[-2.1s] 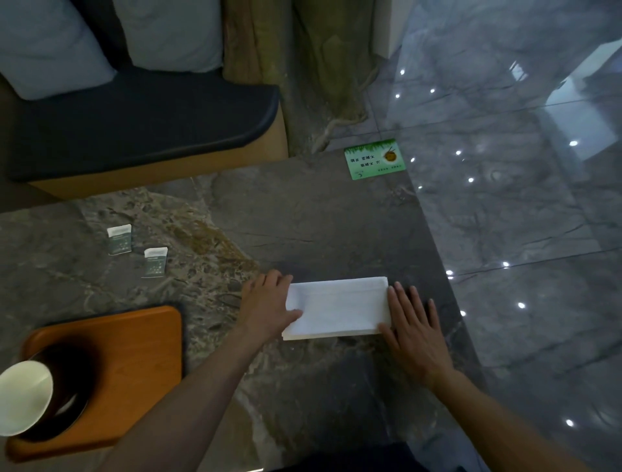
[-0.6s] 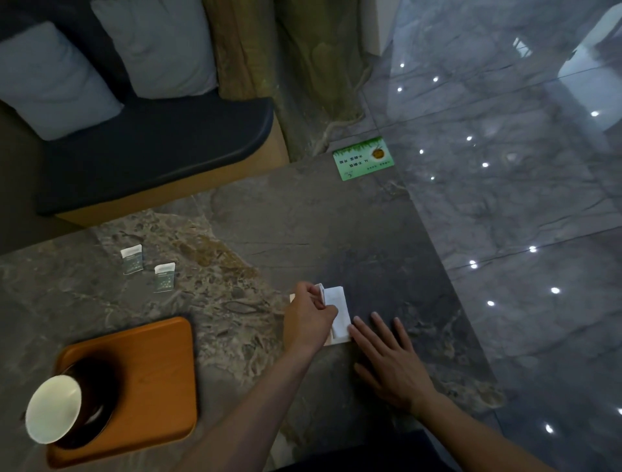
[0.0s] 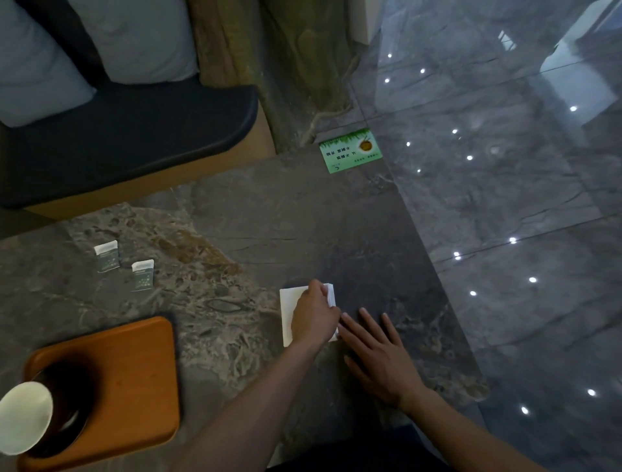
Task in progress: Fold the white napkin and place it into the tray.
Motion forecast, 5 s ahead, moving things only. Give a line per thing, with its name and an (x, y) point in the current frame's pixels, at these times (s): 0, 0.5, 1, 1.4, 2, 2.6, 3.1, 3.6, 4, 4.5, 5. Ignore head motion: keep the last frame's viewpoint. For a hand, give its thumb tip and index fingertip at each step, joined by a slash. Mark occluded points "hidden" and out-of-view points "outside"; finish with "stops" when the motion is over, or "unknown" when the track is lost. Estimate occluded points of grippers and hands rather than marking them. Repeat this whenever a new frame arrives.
white napkin: (307, 314) (294, 316) (307, 316) (305, 314) (302, 317) (330, 333) (318, 329) (249, 362) (149, 389) (117, 395) (145, 405)
left hand: (335, 306)/(328, 293) (273, 296)/(279, 291) (298, 318)/(293, 290) (302, 323)/(294, 290) (299, 324)/(272, 303) (315, 342)/(304, 340) (264, 319)/(282, 317) (178, 353)/(203, 358) (64, 389)/(93, 374) (62, 380)/(76, 382) (130, 433)/(107, 382)
right hand: (346, 356)/(340, 325) (303, 318)/(297, 289) (307, 317)/(308, 288) (307, 318)/(310, 286) (305, 317)/(306, 278) (332, 338)/(331, 316) (320, 295)/(316, 297) (244, 336)/(255, 338) (152, 351)/(153, 372) (113, 378)/(117, 384) (143, 402)/(155, 376)

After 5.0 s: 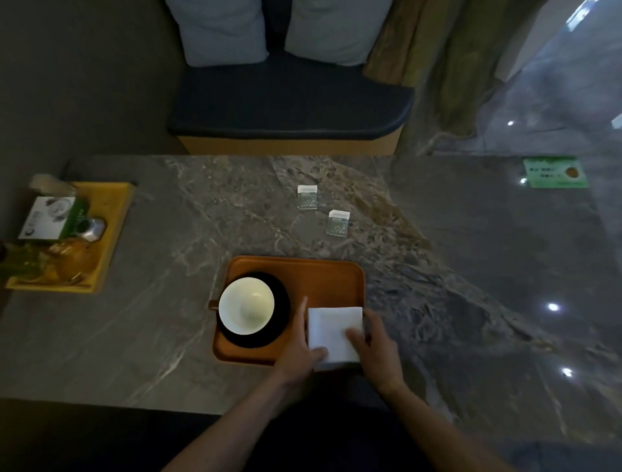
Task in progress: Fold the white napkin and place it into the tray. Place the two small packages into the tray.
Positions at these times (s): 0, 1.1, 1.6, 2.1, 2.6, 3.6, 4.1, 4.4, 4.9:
left hand: (326, 353)/(305, 303) (311, 361)/(311, 335) (312, 360)/(312, 334) (310, 358)/(311, 333) (310, 358)/(312, 332) (317, 345)/(314, 329) (302, 292)/(297, 290) (271, 254)/(269, 252) (264, 220)/(261, 217)
right hand: (349, 330)/(358, 312) (351, 363)/(357, 333) (351, 364)/(357, 334) (349, 364)/(356, 335) (347, 366)/(354, 337) (369, 338)/(370, 326) (386, 300)/(386, 304) (351, 265)/(353, 265) (330, 232)/(333, 231)

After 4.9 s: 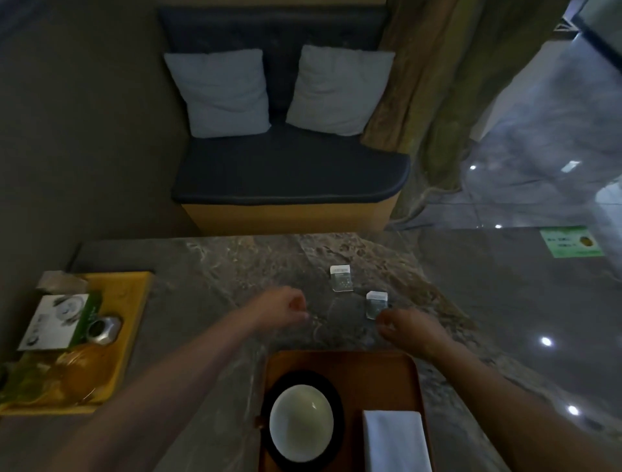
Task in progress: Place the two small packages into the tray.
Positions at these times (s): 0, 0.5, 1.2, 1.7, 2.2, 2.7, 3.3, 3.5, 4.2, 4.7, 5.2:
small green and white packet: (341, 278) (341, 278) (345, 281) (341, 313) (353, 366) (373, 385) (377, 378) (378, 376) stops
small green and white packet: (376, 305) (376, 305) (380, 307) (404, 316) (403, 374) (397, 389) (395, 380) (394, 380) (393, 375) stops
left hand: (309, 314)/(303, 309) (335, 286)/(330, 270) (347, 286)/(341, 272) (343, 310)/(341, 311) (354, 358)/(355, 363) (372, 370)/(376, 374) (374, 365)/(373, 351) (377, 362)/(374, 350) (372, 381)/(372, 357) (374, 381)/(375, 353) (371, 379)/(376, 353)
right hand: (380, 324)/(379, 319) (377, 308)/(374, 281) (384, 308)/(382, 292) (401, 321)/(406, 321) (407, 372)/(403, 366) (404, 384)/(400, 373) (402, 381)/(404, 365) (400, 387)/(399, 364) (397, 403)/(395, 369) (401, 401)/(398, 368) (400, 397)/(396, 366)

